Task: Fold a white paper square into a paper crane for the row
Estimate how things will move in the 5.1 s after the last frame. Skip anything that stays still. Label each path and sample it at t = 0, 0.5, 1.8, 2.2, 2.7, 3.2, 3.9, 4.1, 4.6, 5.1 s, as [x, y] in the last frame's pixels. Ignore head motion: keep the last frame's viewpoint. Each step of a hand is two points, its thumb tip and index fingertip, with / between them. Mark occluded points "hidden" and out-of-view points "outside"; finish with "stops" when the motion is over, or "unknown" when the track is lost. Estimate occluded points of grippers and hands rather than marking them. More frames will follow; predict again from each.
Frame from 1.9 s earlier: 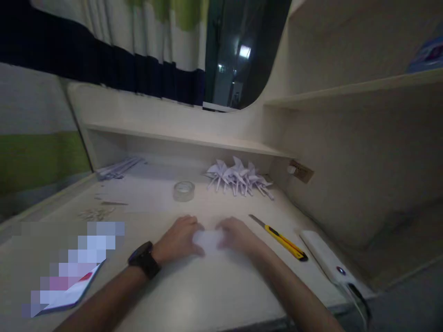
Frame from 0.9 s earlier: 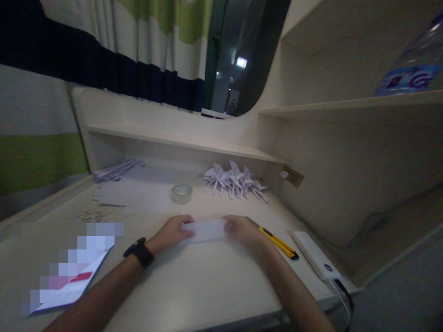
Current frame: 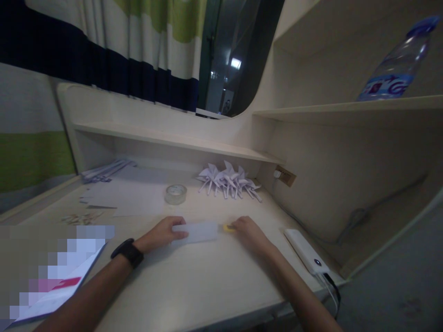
yellow utility knife: [231, 229] [226, 237] [222, 238] [221, 239] [220, 240] [221, 242] [219, 242] stops
left hand: [187, 233]/[185, 231] [187, 229]/[183, 230] [205, 238]/[214, 230] [205, 238]/[214, 231] [205, 240]/[214, 231] [206, 240]/[214, 233] [195, 238]/[203, 228] stops
right hand: [235, 233]/[231, 229] [229, 239]/[225, 236] [226, 244]/[220, 237] [223, 245]/[219, 239] [223, 246]/[220, 240] [225, 248]/[221, 242] [223, 247]/[220, 243] stops

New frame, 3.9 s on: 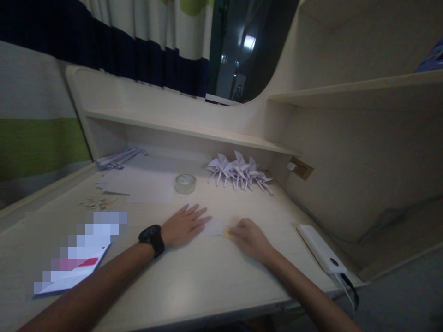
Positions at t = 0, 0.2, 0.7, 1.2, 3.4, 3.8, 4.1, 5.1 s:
yellow utility knife: [228, 233] [228, 234] [229, 237] [229, 237] [242, 225] [242, 225] [242, 225] [267, 233]
folded white paper sheet: [209, 226] [208, 226] [209, 226] [210, 226] [222, 268] [222, 261] [222, 259] [218, 253]
left hand: [204, 228]/[212, 218] [204, 228]/[212, 218] [204, 228]/[212, 219] [203, 228]/[212, 218] [210, 260]/[210, 250] [213, 256]/[214, 241] [215, 270]/[219, 241] [210, 228]/[216, 233]
right hand: [233, 238]/[229, 234] [233, 239]/[228, 233] [234, 240]/[231, 237] [232, 240]/[228, 236] [249, 232]/[243, 224] [248, 232]/[243, 224] [248, 232]/[243, 223] [270, 240]/[263, 230]

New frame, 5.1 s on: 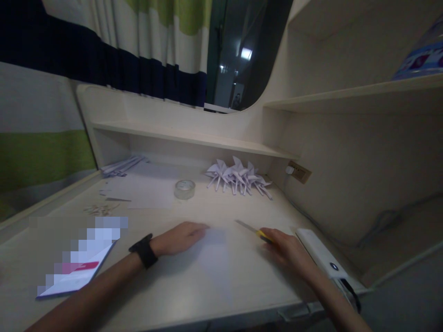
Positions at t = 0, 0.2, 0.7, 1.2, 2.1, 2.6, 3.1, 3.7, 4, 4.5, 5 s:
yellow utility knife: [264, 237] [259, 248] [241, 239] [238, 238] [236, 250] [234, 256] [233, 258] [237, 266] stops
folded white paper sheet: [215, 256] [215, 253] [218, 248] [218, 251] [213, 248] [212, 243] [212, 245] [208, 240] stops
left hand: [207, 232]/[213, 237] [208, 225]/[207, 237] [197, 235]/[213, 235] [201, 242]/[218, 228] [199, 285]/[218, 275] [225, 240]/[227, 226] [216, 246]/[213, 228] [224, 259]/[223, 238] [219, 256]/[223, 239] [217, 257]/[224, 240] [216, 260]/[222, 244]
right hand: [268, 244]/[260, 234] [269, 255]/[253, 244] [250, 243]/[239, 236] [245, 243]/[239, 238] [246, 257]/[238, 252] [244, 265]/[237, 259] [243, 271]/[240, 266] [244, 277]/[240, 275] [244, 275]/[240, 270] stops

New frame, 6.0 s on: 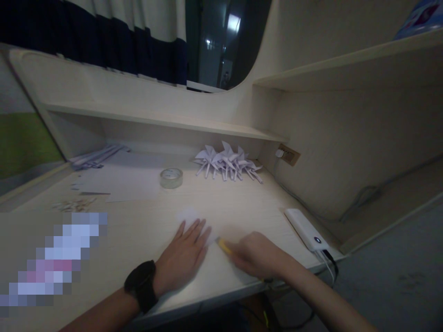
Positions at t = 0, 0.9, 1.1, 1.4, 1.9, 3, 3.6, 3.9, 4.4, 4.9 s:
yellow utility knife: [227, 248] [229, 248] [230, 249] [233, 245] [245, 235] [239, 222] [245, 224] stops
folded white paper sheet: [196, 226] [195, 225] [195, 224] [196, 223] [195, 224] [193, 229] [177, 242] [187, 228] [181, 225] [175, 227]
left hand: [207, 248]/[213, 232] [208, 258]/[216, 238] [207, 259]/[215, 238] [206, 259]/[215, 238] [204, 258]/[211, 241] [179, 239]/[188, 242] [209, 268]/[217, 258] [184, 223]/[179, 196] [186, 227]/[187, 225] [182, 219]/[181, 224]
right hand: [233, 257]/[229, 250] [234, 257]/[232, 254] [235, 256]/[232, 253] [241, 249]/[242, 248] [253, 246]/[250, 238] [245, 229]/[244, 223] unknown

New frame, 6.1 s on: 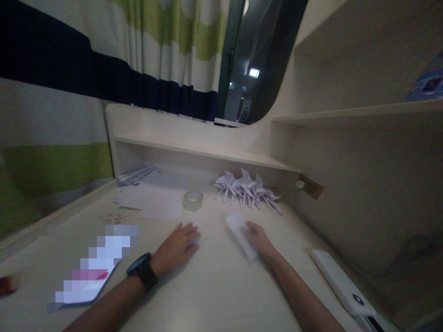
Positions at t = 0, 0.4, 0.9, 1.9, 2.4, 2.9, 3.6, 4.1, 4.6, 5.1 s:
white paper strip: [241, 234] [225, 239] [213, 227] [214, 238] [213, 240] [211, 245] [214, 244] stops
left hand: [198, 245]/[203, 237] [214, 232]/[211, 234] [203, 220]/[201, 224] [204, 230]/[208, 230] [207, 231]/[207, 232] [210, 233]/[207, 242] [209, 240]/[212, 237] stops
right hand: [241, 228]/[239, 230] [224, 236]/[224, 231] [229, 227]/[229, 226] [227, 234]/[224, 231] [224, 233]/[222, 231] [222, 234]/[220, 235] [222, 240]/[219, 240] [222, 240]/[220, 234] stops

